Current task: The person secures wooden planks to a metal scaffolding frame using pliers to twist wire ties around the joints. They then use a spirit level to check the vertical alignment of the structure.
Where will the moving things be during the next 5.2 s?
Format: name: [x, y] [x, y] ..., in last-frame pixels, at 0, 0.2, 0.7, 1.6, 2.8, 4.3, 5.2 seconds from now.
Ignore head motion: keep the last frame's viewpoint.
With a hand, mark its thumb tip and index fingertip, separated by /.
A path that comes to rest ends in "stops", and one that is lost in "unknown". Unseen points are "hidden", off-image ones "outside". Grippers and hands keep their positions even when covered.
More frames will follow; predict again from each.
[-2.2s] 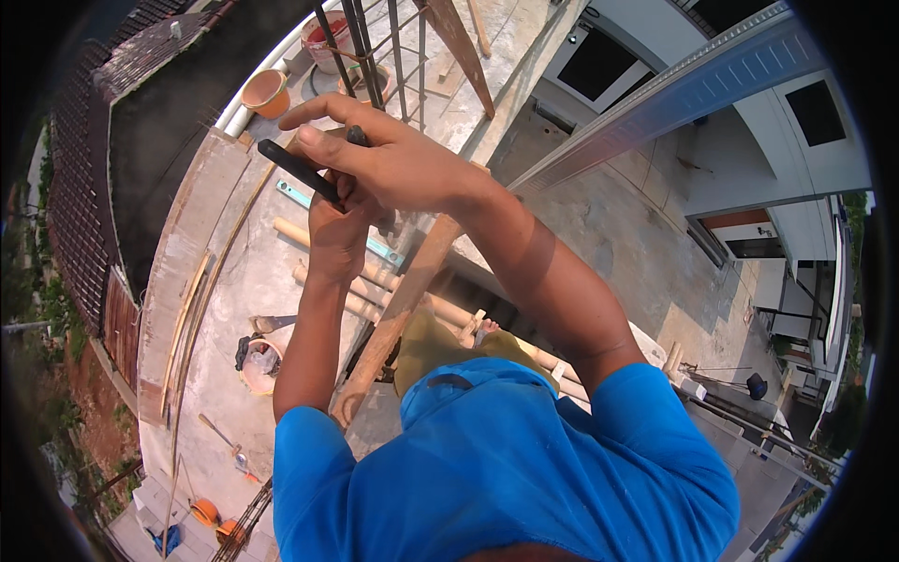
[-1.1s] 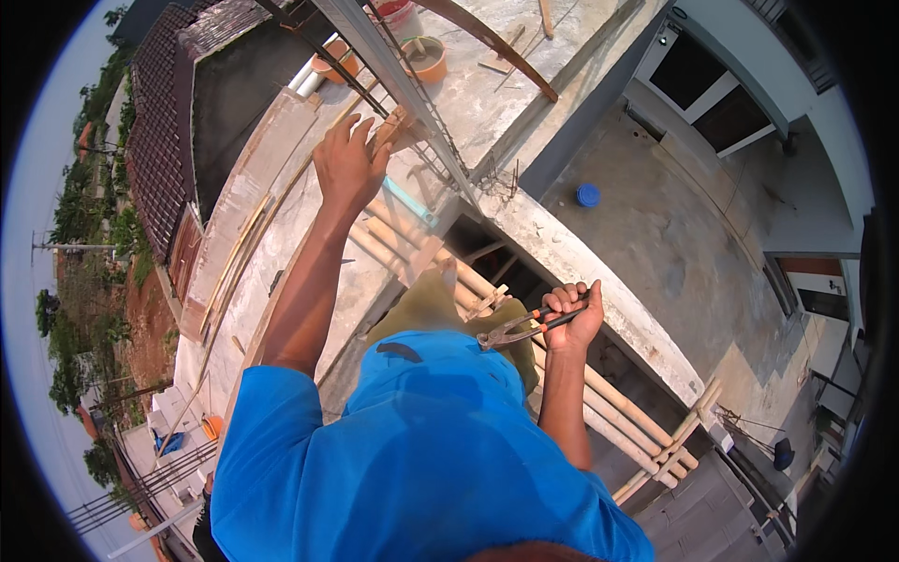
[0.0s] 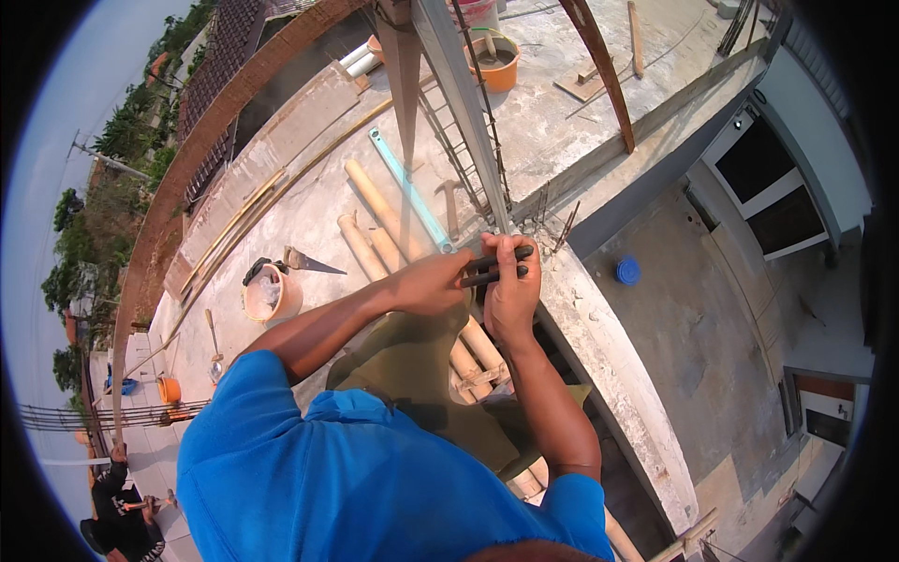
black-handled pliers: [485, 268] [422, 235] [383, 230] [398, 198] stops
turquoise spirit level: [410, 192] [410, 192] [410, 192] [410, 192] [412, 202] [512, 304] [714, 300]
left hand: [458, 292]/[471, 264] [405, 260]/[408, 250] [394, 234]/[393, 239] [460, 208]/[449, 208] [434, 211]/[412, 214] [391, 273]/[401, 243] [509, 410]/[530, 331]
right hand: [504, 243]/[506, 237] [487, 296]/[484, 268] [502, 317]/[505, 304] [500, 311]/[504, 297] [487, 302]/[490, 290] [525, 321]/[508, 308] [644, 379]/[631, 382]

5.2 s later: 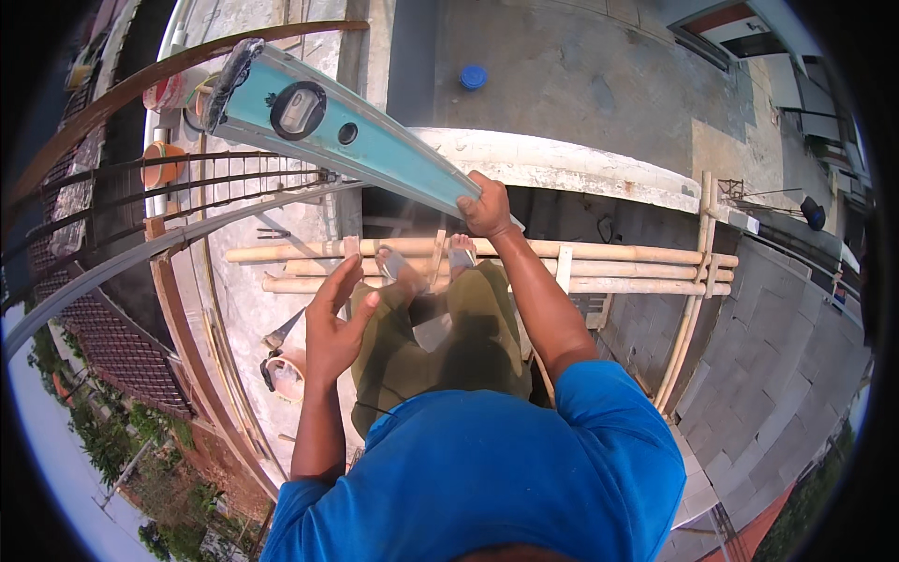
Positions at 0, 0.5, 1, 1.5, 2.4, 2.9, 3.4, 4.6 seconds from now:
turquoise spirit level: [400, 162] [546, 120] [436, 86] [246, 42] [104, 74] [54, 199] [20, 259] hidden
long wooden plank: [190, 358] [190, 358] [190, 358] [207, 421] [241, 484] stops
left hand: [377, 297]/[355, 260] [215, 396]/[203, 381] [226, 432]/[214, 430] [225, 389]/[199, 374] [147, 329]/[119, 335] unknown
right hand: [452, 199]/[467, 195] [552, 148]/[536, 157] [463, 82]/[441, 113] outside/[285, 47] [106, 99]/[116, 98] unknown

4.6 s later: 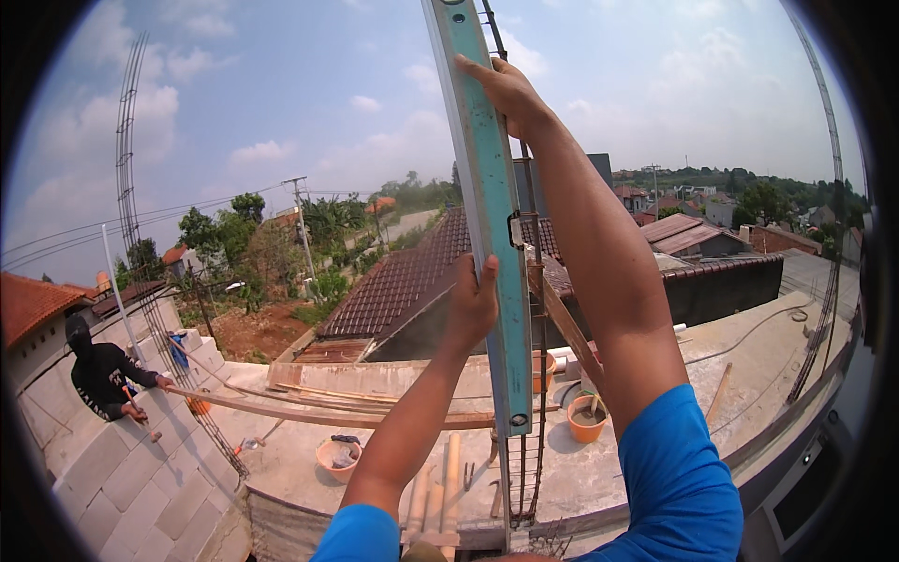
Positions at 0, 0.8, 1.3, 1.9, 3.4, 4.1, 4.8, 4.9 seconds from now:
left hand: [488, 259]/[493, 267] [490, 261]/[496, 268] [502, 266]/[493, 261] [509, 276]/[485, 258] [339, 428]/[345, 432] [294, 432]/[277, 417] [324, 415]/[311, 410] [324, 418]/[308, 420]
right hand: [458, 63]/[470, 72] [438, 25]/[452, 31] [436, 35]/[452, 38] [456, 72]/[484, 54] [505, 220]/[524, 185] [520, 340]/[529, 302] [508, 356]/[518, 317] [508, 358]/[518, 318]

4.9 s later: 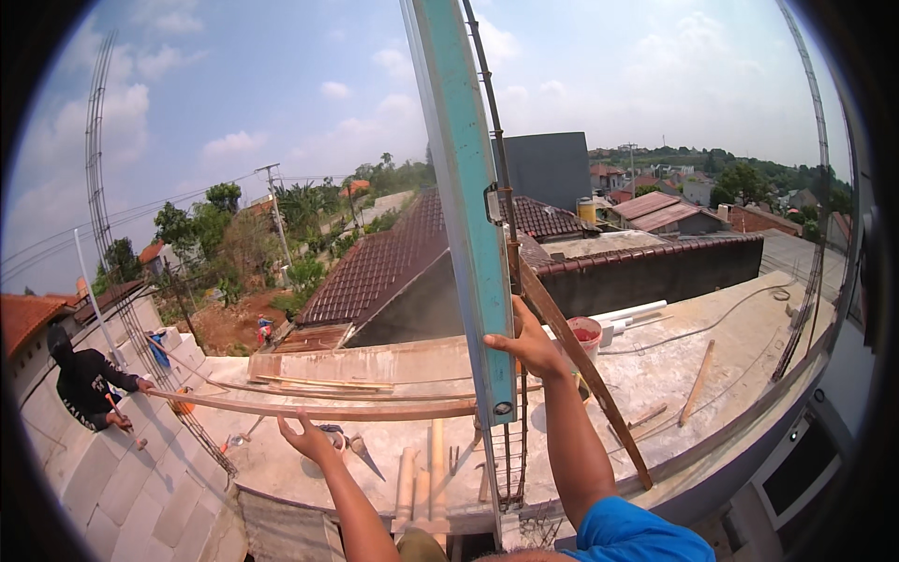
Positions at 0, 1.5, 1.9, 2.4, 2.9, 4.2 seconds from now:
left hand: [300, 409]/[285, 411] [321, 402]/[322, 402] stops
right hand: [486, 339]/[497, 294] [477, 345]/[478, 325] stops

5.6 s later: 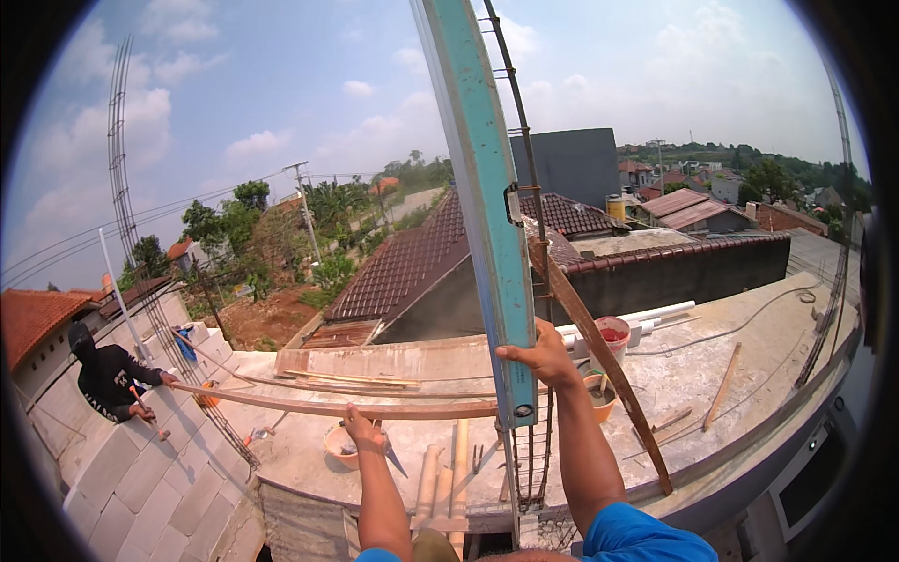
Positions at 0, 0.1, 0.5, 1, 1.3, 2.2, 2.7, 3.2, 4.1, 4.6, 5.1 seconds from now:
turquoise spirit level: [497, 207] [496, 207] [499, 206] [500, 205] [498, 204] [497, 204] [499, 204] [498, 205] [522, 380] [522, 394] [502, 305]
left hand: [346, 403]/[349, 402] [346, 404]/[347, 402] [348, 403]/[349, 402] [347, 404]/[348, 403] [347, 404]/[349, 405] [349, 406]/[356, 405] [349, 407]/[345, 415] [351, 370]/[326, 370] unknown
right hand: [497, 352]/[503, 330] [497, 352]/[502, 330] [499, 352]/[504, 330] [500, 352]/[504, 329] [500, 352]/[504, 328] [500, 351]/[504, 328] [502, 349]/[505, 325] [505, 345]/[504, 321] [501, 342]/[504, 310] [496, 346]/[499, 315] [489, 343]/[493, 318]

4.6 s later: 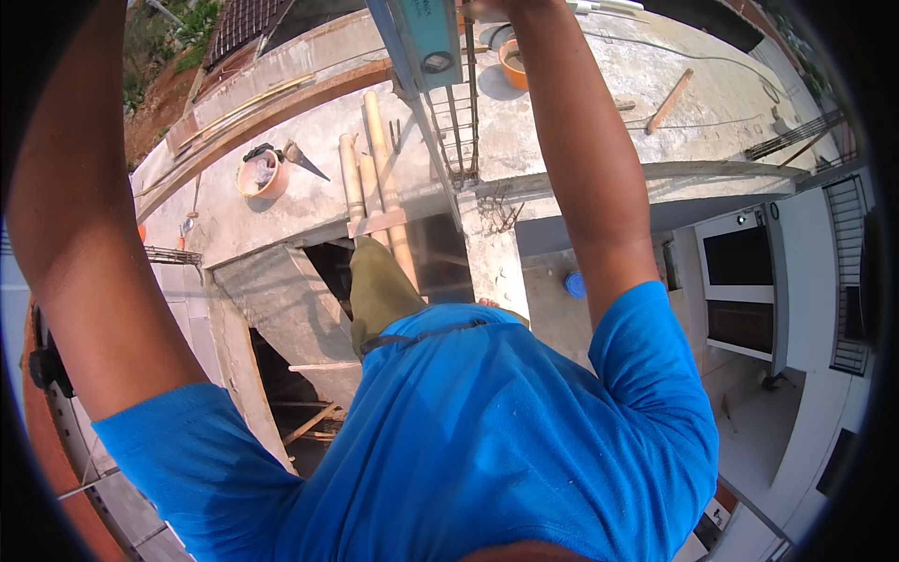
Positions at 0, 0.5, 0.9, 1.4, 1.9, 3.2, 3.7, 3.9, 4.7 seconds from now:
turquoise spirit level: [430, 35] outside hidden hidden hidden hidden hidden hidden hidden

